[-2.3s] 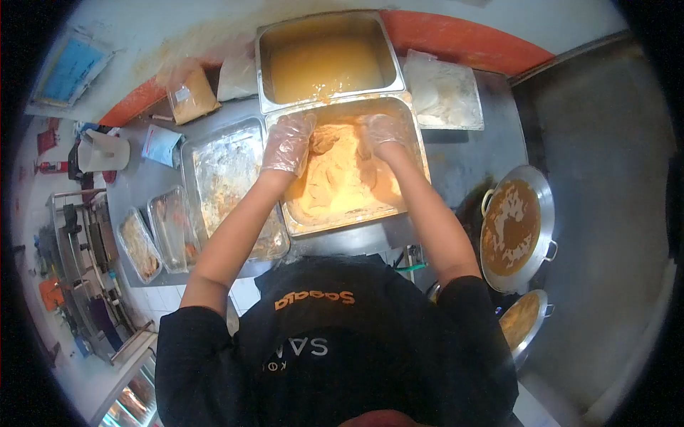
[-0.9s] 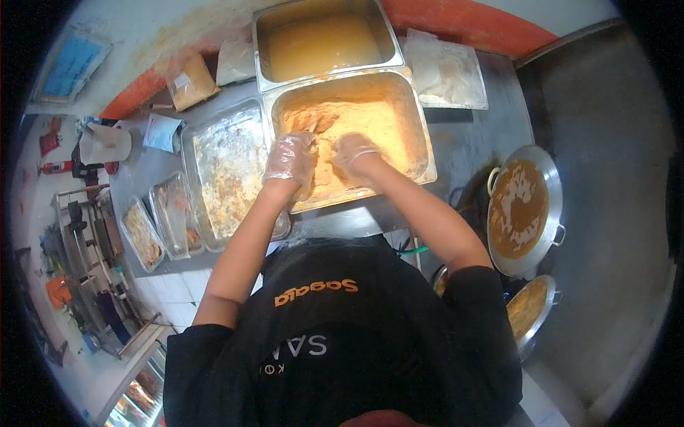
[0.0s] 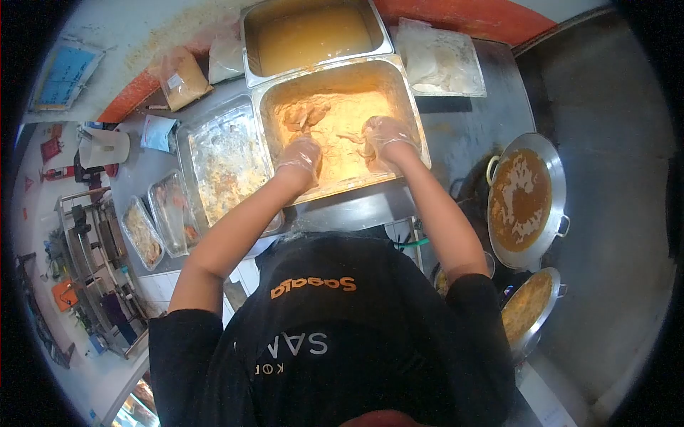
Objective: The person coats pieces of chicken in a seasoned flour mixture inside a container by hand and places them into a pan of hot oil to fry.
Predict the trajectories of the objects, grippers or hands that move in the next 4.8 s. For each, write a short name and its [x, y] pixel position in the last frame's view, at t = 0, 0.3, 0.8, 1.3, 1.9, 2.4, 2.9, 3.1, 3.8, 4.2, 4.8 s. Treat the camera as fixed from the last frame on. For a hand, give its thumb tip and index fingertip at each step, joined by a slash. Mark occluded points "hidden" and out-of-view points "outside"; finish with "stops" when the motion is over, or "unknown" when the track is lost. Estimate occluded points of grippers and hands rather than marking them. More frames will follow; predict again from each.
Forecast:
small bunch of chicken pieces: [361, 139] [355, 128] [356, 81] [348, 54] [339, 29] [369, 100] stops
small bunch of chicken pieces: [307, 144] [305, 123] [303, 77] [294, 46] [286, 19] [288, 99] hidden hidden hidden hidden hidden
left hand: [310, 163]/[311, 152] [327, 137]/[327, 128] [303, 87]/[307, 76] [300, 42]/[301, 43] [290, 28]/[292, 26] [306, 124]/[306, 115] [323, 144]/[320, 144] [322, 137]/[320, 136] [320, 128]/[318, 129] [317, 128]/[315, 125] [330, 143]/[332, 139]
right hand: [371, 134]/[370, 131] [354, 131]/[358, 131] [358, 83]/[355, 77] [329, 34]/[333, 32] [336, 29]/[337, 23] [370, 100]/[371, 94] [357, 133]/[361, 130] [365, 126]/[362, 123] [370, 129]/[370, 121] [367, 121]/[373, 122] [365, 137]/[367, 134]

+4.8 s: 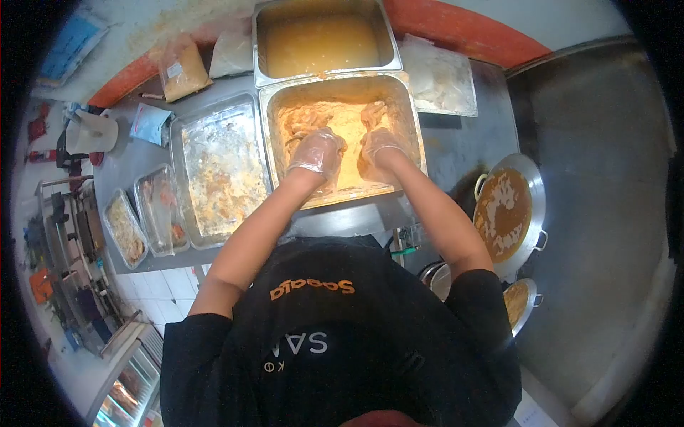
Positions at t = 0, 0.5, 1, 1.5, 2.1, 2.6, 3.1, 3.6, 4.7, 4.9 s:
pile of flour-coated chicken pieces: [306, 118] [306, 118] [306, 118] [306, 118] [306, 118] [306, 118] [306, 118] [306, 118] [321, 142] [336, 144]
small bunch of chicken pieces: [367, 143] [362, 149] [362, 147] [365, 149] [333, 34] [333, 36] [334, 38] [348, 159] hidden hidden
small bunch of chicken pieces: [336, 142] [327, 136] [315, 131] [310, 127] [295, 33] [299, 36] [304, 41] [293, 114] hidden hidden
left hand: [336, 153]/[338, 148] [327, 147]/[330, 138] [315, 137]/[315, 128] [313, 129]/[308, 123] [301, 39]/[298, 36] [304, 45]/[303, 46] [305, 48]/[300, 48] [307, 136]/[300, 115] [312, 124]/[311, 120] [308, 137]/[311, 130]
right hand: [365, 149]/[366, 145] [366, 160]/[367, 153] [363, 152]/[363, 149] [375, 143]/[373, 140] [339, 34]/[338, 34] [336, 49]/[339, 48] [345, 43]/[343, 40] [367, 113]/[368, 111] [334, 111]/[336, 115] [359, 128]/[364, 129]

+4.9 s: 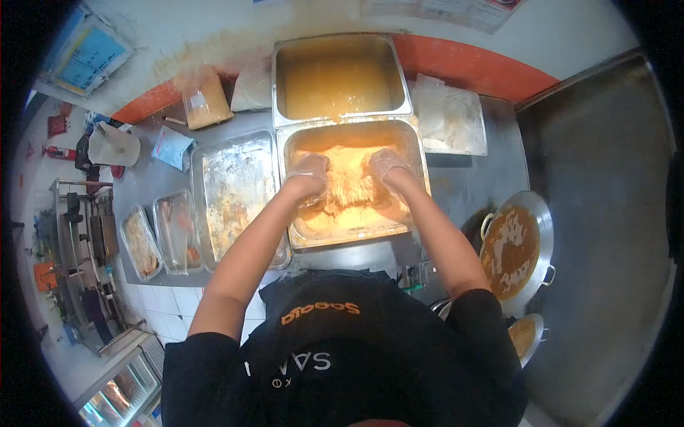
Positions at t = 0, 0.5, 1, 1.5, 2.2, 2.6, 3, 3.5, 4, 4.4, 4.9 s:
pile of flour-coated chicken pieces: [347, 186] [348, 171] [350, 202] [348, 174] [346, 205] [345, 170] [348, 195] [345, 171] [351, 193] [351, 176] [344, 177]
left hand: [322, 178]/[324, 171] [326, 170]/[324, 154] [325, 192]/[325, 182] [328, 182]/[329, 165] [337, 192]/[341, 190] [325, 166]/[328, 160] [321, 173]/[326, 176] [326, 162]/[324, 156] [332, 172]/[333, 174] [335, 168]/[331, 157] [333, 164]/[339, 159]
right hand: [370, 170]/[375, 171] [363, 159]/[361, 166] [368, 184]/[375, 185] [365, 165]/[368, 168] [357, 191]/[361, 195] [362, 154]/[366, 155] [369, 177]/[368, 179] [361, 149]/[354, 153] [369, 172]/[367, 174] [371, 167]/[368, 168] [352, 175]/[355, 170]

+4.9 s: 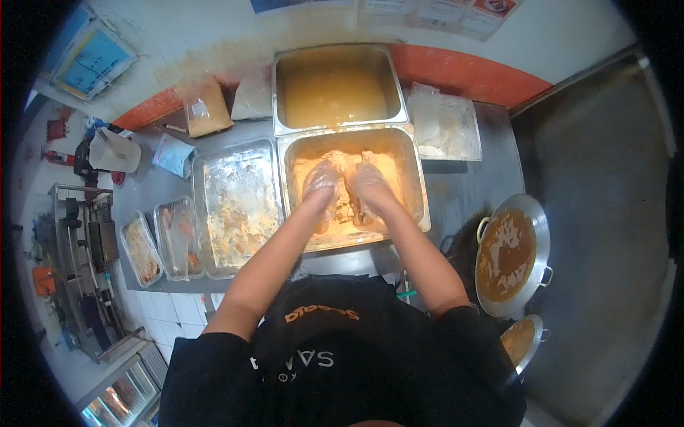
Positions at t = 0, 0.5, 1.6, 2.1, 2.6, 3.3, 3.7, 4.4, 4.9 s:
pile of flour-coated chicken pieces: [343, 184] [349, 175] [340, 165] [341, 177] [337, 168] [348, 200] [336, 196] [339, 177] [342, 168]
left hand: [332, 171]/[337, 167] [329, 170]/[328, 164] [334, 174]/[322, 159] [333, 170]/[326, 163] [335, 178]/[327, 166] [330, 189]/[323, 176] [338, 176]/[326, 173] [316, 174]/[315, 170] [333, 178]/[329, 169]
right hand: [350, 182]/[354, 177] [368, 166]/[365, 166] [356, 168]/[358, 161] [349, 169]/[352, 158] [352, 180]/[351, 174] [363, 187]/[367, 185] [345, 181]/[349, 175] [359, 175]/[358, 166] [359, 171]/[356, 162]

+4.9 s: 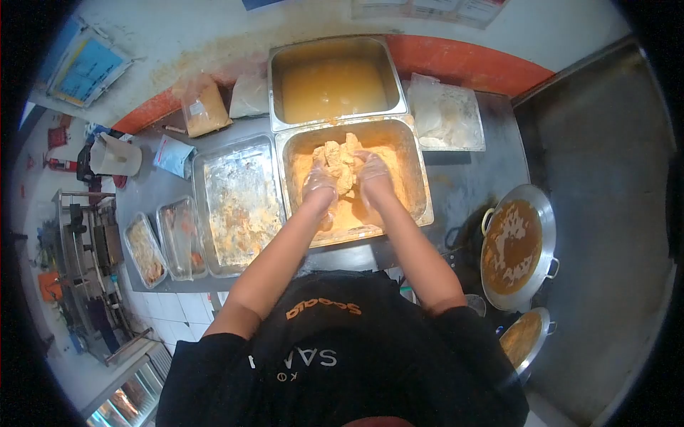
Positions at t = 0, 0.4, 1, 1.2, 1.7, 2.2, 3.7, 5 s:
pile of flour-coated chicken pieces: [342, 162] [336, 157] [345, 179] [347, 162] [345, 171] [344, 178] [343, 179] [348, 183]
left hand: [332, 172]/[328, 163] [341, 158]/[338, 151] [341, 170]/[335, 165] [335, 158]/[327, 147] [341, 172]/[335, 156] [348, 193]/[351, 189] [330, 166]/[327, 161] [328, 170]/[335, 174]
right hand: [359, 164]/[356, 155] [342, 153]/[342, 148] [341, 179]/[341, 172] [362, 162]/[363, 148] [357, 166]/[361, 152] [357, 198]/[358, 185] [352, 167]/[351, 169] [364, 176]/[363, 171]

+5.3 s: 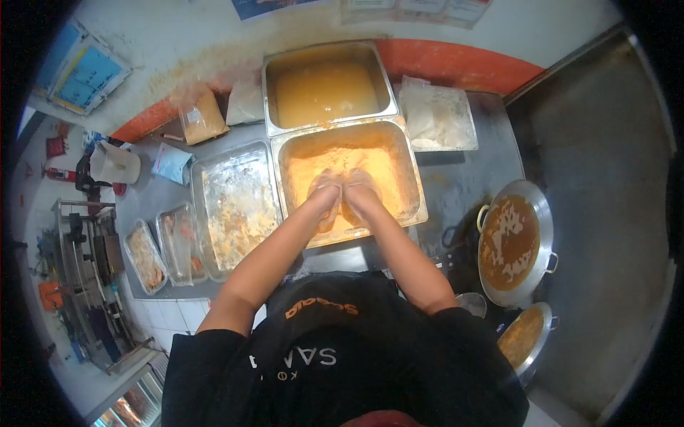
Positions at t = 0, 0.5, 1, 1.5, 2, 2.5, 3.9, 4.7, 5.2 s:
pile of flour-coated chicken pieces: [342, 187] [337, 170] [341, 175] [345, 194] [343, 175] [335, 175] [343, 173] [345, 188] [355, 194]
left hand: [338, 180]/[336, 172] [335, 168]/[327, 160] [342, 171]/[342, 168] [343, 191]/[339, 181] [332, 167]/[323, 162] [310, 167]/[313, 161] [328, 164]/[328, 160] [340, 178]/[338, 174] [345, 187]/[342, 182]
right hand: [343, 182]/[340, 178] [339, 164]/[339, 161] [336, 170]/[340, 168] [346, 196]/[348, 188] [359, 154]/[361, 154] [358, 157]/[355, 152] [359, 163]/[360, 162] [358, 173]/[357, 175] [362, 186]/[361, 184]

